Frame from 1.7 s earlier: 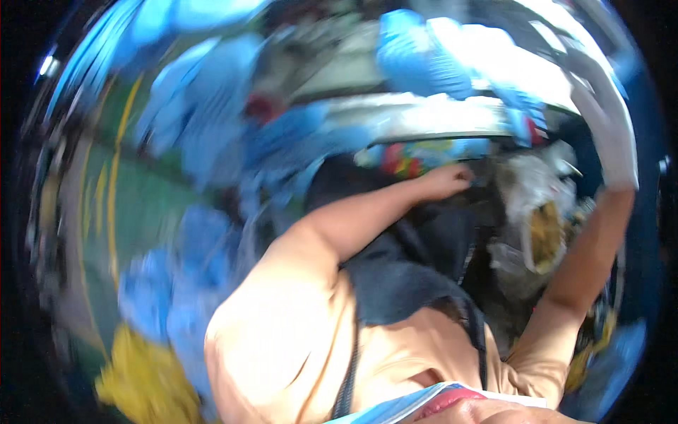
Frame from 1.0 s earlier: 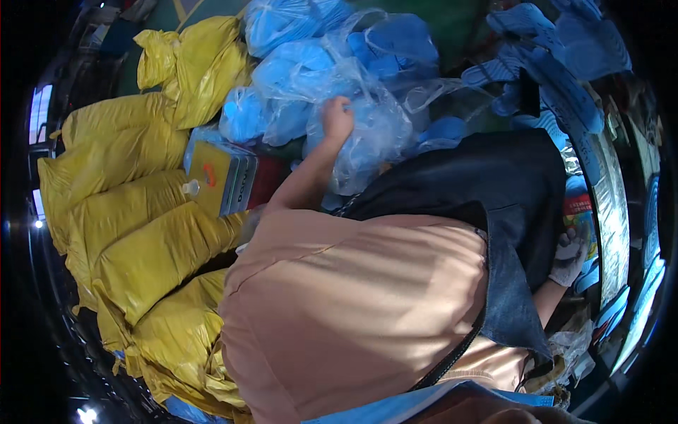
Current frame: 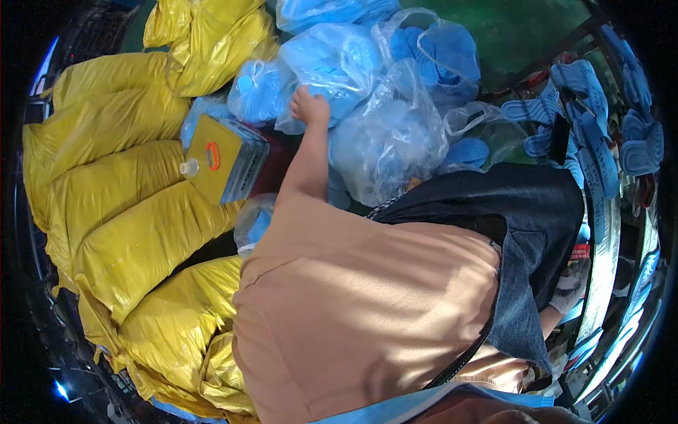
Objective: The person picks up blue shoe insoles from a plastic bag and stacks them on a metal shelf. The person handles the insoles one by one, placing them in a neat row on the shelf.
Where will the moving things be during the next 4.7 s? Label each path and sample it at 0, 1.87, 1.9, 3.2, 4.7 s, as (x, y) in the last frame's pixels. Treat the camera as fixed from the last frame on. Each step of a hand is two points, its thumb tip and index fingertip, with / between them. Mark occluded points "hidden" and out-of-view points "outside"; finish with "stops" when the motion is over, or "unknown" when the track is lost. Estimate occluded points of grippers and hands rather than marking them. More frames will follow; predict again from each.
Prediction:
clear plastic bag of blue insoles: (328, 72) (329, 70) (328, 69) (355, 70) (355, 70)
stack of blue insoles: hidden (326, 83) (325, 82) (604, 292) (610, 279)
left hand: (313, 92)/(305, 91) (321, 102)/(304, 80) (321, 100)/(305, 78) (613, 198)/(611, 182) (599, 241)/(608, 222)
right hand: (583, 273)/(586, 259) (587, 270)/(585, 257) (588, 270)/(585, 258) (630, 246)/(623, 213) (601, 265)/(607, 246)

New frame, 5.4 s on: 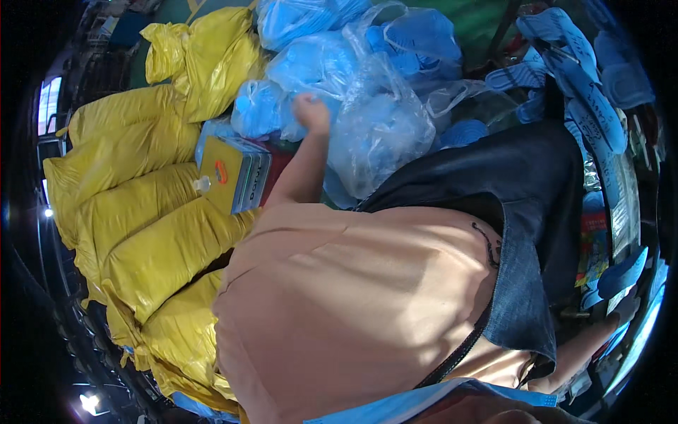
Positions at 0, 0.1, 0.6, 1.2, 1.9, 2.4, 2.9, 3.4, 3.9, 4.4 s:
clear plastic bag of blue insoles: (312, 74) (317, 72) (323, 79) (315, 69) (320, 76) (321, 73) (321, 73) (327, 69) (318, 67) (293, 80)
crumpled clear plastic bag: (379, 129) (379, 129) (393, 134) stops
stack of blue insoles: (621, 273) (621, 281) (626, 290) (627, 284) stops
stack of blue insoles: hidden hidden hidden hidden hidden hidden (322, 78) (325, 59) (319, 62) (262, 86)
left hand: (327, 92)/(322, 90) (312, 103)/(303, 101) (366, 123)/(371, 107) (276, 38)/(279, 28) (298, 71)/(290, 76) (296, 73)/(296, 79) (293, 65)/(295, 67) (293, 55)/(298, 52) (291, 61)/(293, 54) (267, 77)/(249, 76)
right hand: (631, 302)/(634, 302) (637, 293)/(640, 294) (623, 255)/(630, 248) (620, 253)/(625, 246) (616, 259)/(621, 252) (619, 260)/(624, 252) (616, 262)/(621, 252) (608, 270)/(612, 261) (602, 259)/(607, 250) (600, 245)/(604, 234)

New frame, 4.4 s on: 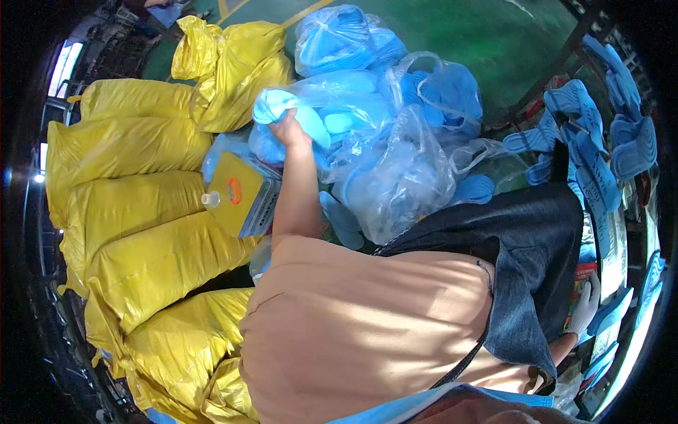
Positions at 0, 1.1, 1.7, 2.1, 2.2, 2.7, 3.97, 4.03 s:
stack of blue insoles: (288, 114) (523, 138) (609, 187) (570, 256) (570, 256) (588, 261) (577, 247) (579, 246)
blue insole: hidden hidden (510, 133) (540, 111) (594, 153) hidden hidden hidden
left hand: (296, 107)/(277, 101) (474, 80)/(510, 58) (508, 118)/(513, 99) (546, 127)/(543, 83) (568, 163)/(573, 117) (589, 210)/(595, 159) (580, 199)/(586, 216) (584, 197)/(591, 215)
right hand: (589, 285)/(592, 274) (579, 264)/(589, 233) (615, 230)/(635, 203) (594, 241)/(600, 203) (597, 225)/(605, 185) (616, 203)/(641, 157) (621, 194)/(627, 162) (625, 194)/(631, 164)

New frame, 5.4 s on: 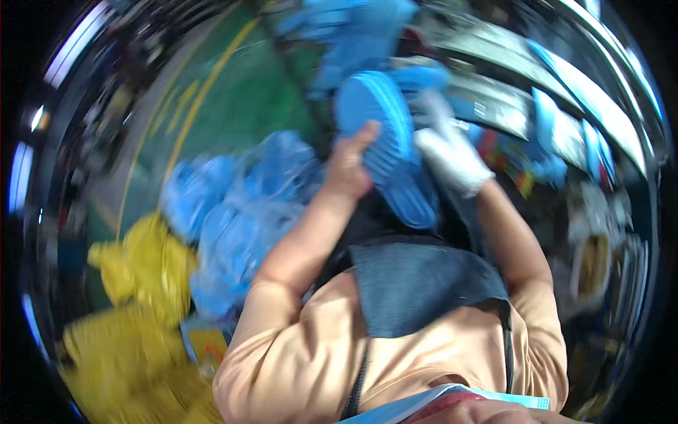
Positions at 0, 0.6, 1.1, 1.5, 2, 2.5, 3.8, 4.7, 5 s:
stack of blue insoles: (383, 143) (527, 133) (508, 108) (522, 121) stops
blue insole: hidden hidden hidden hidden (492, 121) (538, 170) (641, 299) (629, 157) (635, 153)
left hand: (389, 134)/(390, 120) (487, 153)/(486, 127) (471, 145)/(471, 131) (494, 148)/(491, 139) (509, 114)/(499, 94) (560, 170)/(574, 169) (563, 154)/(555, 125) (556, 158)/(548, 134) (552, 151)/(548, 126)
right hand: (410, 141)/(426, 99) (528, 113)/(529, 104) (522, 108)/(526, 99) (551, 178)/(552, 165) (581, 246)/(586, 230) (625, 306)/(635, 290) (651, 283)/(650, 283) (626, 157)/(634, 160) (637, 160)/(645, 159)

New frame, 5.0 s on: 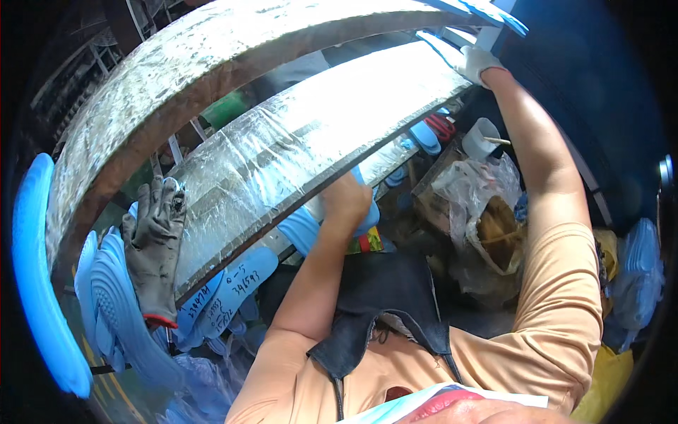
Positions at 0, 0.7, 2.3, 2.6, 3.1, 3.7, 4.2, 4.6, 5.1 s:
blue insole: (445, 55) (422, 61) (422, 61) (422, 61) (422, 61) (422, 61) (422, 61) (422, 61) hidden
blue insole: (362, 199) (530, 288) (444, 55) (436, 68) (466, 61) (468, 66) (470, 70) stops
blue insole: hidden hidden (311, 226) (309, 229) (305, 223) (511, 279) (545, 233) (564, 197) (437, 75)
blue insole: hidden hidden hidden hidden hidden hidden hidden (340, 162) (349, 178)
left hand: (361, 182)/(336, 160) (516, 305)/(537, 271) (309, 208)/(280, 189) (308, 209)/(280, 189) (289, 207)/(269, 197) (527, 298)/(548, 260) (458, 224)/(446, 211) (372, 178)/(335, 159) (371, 182)/(333, 162)
right hand: (458, 66)/(465, 52) (608, 200)/(609, 171) (425, 51)/(434, 67) (402, 85)/(415, 65) (444, 74)/(445, 55) (607, 203)/(609, 167) (573, 200)/(567, 197) (571, 188)/(567, 185) (445, 48)/(442, 54)

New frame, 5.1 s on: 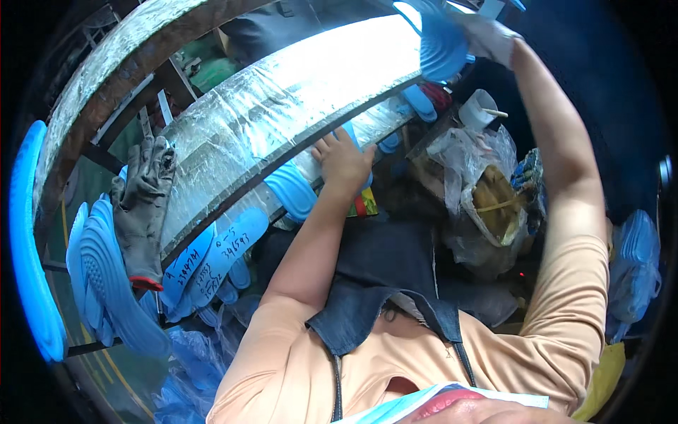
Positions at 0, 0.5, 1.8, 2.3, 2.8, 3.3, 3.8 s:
blue insole: (442, 45) (420, 49) (409, 44) stops
blue insole: (347, 143) (350, 148) (534, 218) (562, 167) (437, 59) (431, 50) (424, 52)
blue insole: hidden hidden hidden (282, 156) (287, 164) (300, 172) (351, 196)
left hand: (370, 147)/(332, 125) (372, 152)/(338, 129) (473, 211)/(465, 193) (309, 161)/(269, 149) (302, 170)/(268, 150) (310, 171)/(277, 154) (348, 200)/(354, 167)
right hand: (451, 19)/(448, 26) (394, 33)/(394, 14) (580, 183)/(573, 173) (569, 163)/(564, 160) (436, 17)/(428, 24) (388, 32)/(388, 25) (565, 105)/(554, 87)

